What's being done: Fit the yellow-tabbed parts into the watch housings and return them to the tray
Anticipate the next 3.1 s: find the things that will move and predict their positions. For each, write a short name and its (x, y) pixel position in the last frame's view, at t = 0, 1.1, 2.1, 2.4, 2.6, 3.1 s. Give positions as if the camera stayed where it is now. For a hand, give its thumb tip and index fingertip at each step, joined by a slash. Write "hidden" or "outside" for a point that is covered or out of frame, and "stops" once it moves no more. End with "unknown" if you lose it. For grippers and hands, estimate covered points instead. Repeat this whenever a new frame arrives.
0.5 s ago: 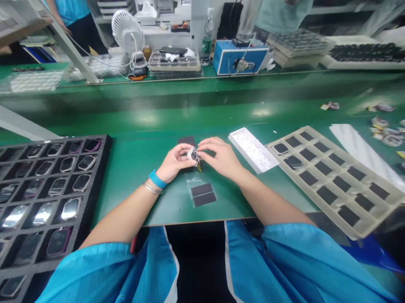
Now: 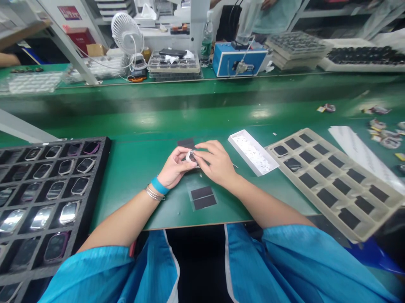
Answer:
silver watch housing with yellow-tabbed battery: (191, 157) (191, 155) (190, 155) (186, 151) (183, 151) (195, 165)
left hand: (198, 164)/(190, 153) (194, 160)/(189, 148) (195, 163)/(188, 149) (189, 156)/(184, 144) (186, 152)/(184, 144) (197, 165)/(199, 158)
right hand: (196, 155)/(191, 156) (195, 153)/(188, 150) (197, 155)/(196, 157) (194, 163)/(192, 155) (200, 157)/(200, 150) (198, 154)/(194, 151)

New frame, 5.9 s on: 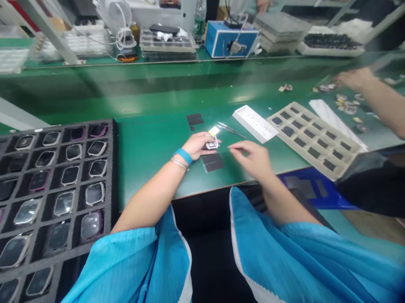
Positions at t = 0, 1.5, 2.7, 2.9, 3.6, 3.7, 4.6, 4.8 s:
silver watch housing with yellow-tabbed battery: (213, 143) (210, 143) (210, 140) (209, 140) (211, 141) (212, 141) (210, 134) (210, 135)
left hand: (215, 141)/(214, 140) (214, 142)/(216, 137) (213, 135)/(213, 134) (213, 135)/(213, 134) (213, 137)/(215, 134) (215, 138)/(217, 135) (213, 133)/(215, 127) (218, 135)/(216, 127)

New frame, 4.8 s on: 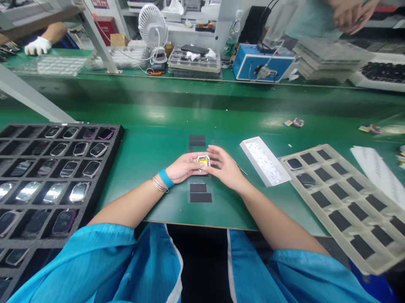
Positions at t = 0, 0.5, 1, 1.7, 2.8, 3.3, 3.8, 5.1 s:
silver watch housing with yellow-tabbed battery: (203, 162) (205, 164) (204, 164) (140, 151) (28, 165) hidden hidden hidden
purple watch housing with yellow-tabbed battery: (298, 123) (298, 123) (298, 123) hidden hidden hidden (213, 137) (191, 157)
left hand: (209, 165)/(213, 155) (211, 171)/(211, 161) (210, 172)/(208, 165) (146, 159)/(136, 135) (26, 154)/(21, 150) (144, 182)/(148, 161) (207, 145)/(209, 140) (206, 169)/(197, 152)
right hand: (204, 167)/(207, 148) (199, 179)/(197, 151) (199, 178)/(196, 155) (210, 159)/(211, 150) unknown

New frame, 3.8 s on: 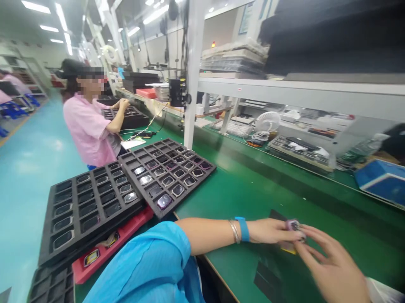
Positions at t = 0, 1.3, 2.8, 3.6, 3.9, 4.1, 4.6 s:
purple watch housing with yellow-tabbed battery: (295, 229) (254, 228) (262, 234) (256, 219) (259, 222) (260, 221) (262, 247)
left hand: (311, 235)/(305, 231) (300, 259)/(290, 232) (301, 255)/(293, 228) (296, 231)/(287, 215) (297, 234)/(289, 217) (294, 230)/(287, 215) (298, 250)/(299, 245)
right hand: (299, 233)/(301, 229) (297, 246)/(288, 244) (305, 248)/(302, 248) (277, 249)/(275, 233) (290, 244)/(281, 229) (297, 249)/(294, 243) (322, 269)/(311, 250)

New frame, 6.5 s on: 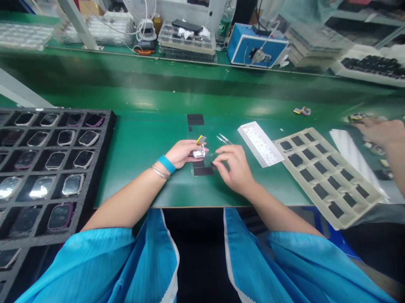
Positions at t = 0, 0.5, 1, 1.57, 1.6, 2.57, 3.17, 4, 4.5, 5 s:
purple watch housing with yellow-tabbed battery: (199, 152) (197, 153) (197, 154) (202, 150) (202, 151) (202, 144) (165, 131) hidden hidden hidden
purple watch housing with yellow-tabbed battery: (306, 111) (306, 111) (306, 111) (306, 111) (306, 111) (306, 111) (306, 111) (286, 105) (281, 103) (247, 84)
small black foam pad: (213, 164) (201, 150) (200, 152) (203, 151) (203, 151) hidden hidden hidden hidden hidden
left hand: (203, 147)/(205, 144) (203, 147)/(206, 145) (203, 147)/(205, 144) (206, 153)/(210, 147) (207, 153)/(209, 147) (210, 146)/(209, 140) (173, 141)/(164, 110) unknown
right hand: (214, 159)/(215, 162) (202, 151)/(207, 148) (202, 151)/(204, 152) (206, 142)/(205, 143) (206, 142)/(204, 143) (201, 151)/(199, 136) (210, 136)/(210, 127) (256, 100)/(253, 93) (281, 101)/(291, 103) (241, 87)/(242, 80)

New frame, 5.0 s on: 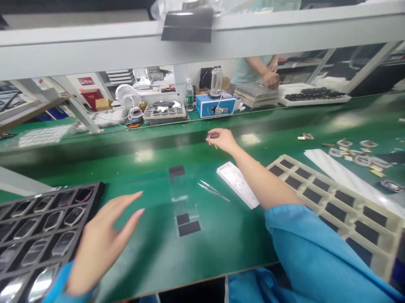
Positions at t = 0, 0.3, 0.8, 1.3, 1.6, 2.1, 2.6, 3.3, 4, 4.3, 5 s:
purple watch housing with yellow-tabbed battery: (210, 138) (179, 185) (175, 198) (176, 199) (175, 198) (176, 199) (177, 199) (178, 202) (179, 198) (173, 196) (174, 200)
left hand: (141, 211)/(142, 194) (186, 196)/(183, 175) (182, 210)/(178, 188) (185, 210)/(177, 191) (185, 210)/(176, 191) (183, 207)/(174, 190) (180, 208)/(175, 188) (183, 213)/(178, 191) (184, 210)/(180, 190) (176, 202)/(174, 186) (178, 199)/(177, 190)
right hand: (208, 140)/(207, 134) (178, 187)/(176, 178) (182, 199)/(179, 200) (183, 199)/(178, 202) (183, 199)/(178, 200) (192, 191)/(187, 194) (194, 184)/(195, 182) (185, 196)/(187, 197) (186, 196)/(186, 201) (179, 199)/(180, 190) (185, 192)/(186, 190)

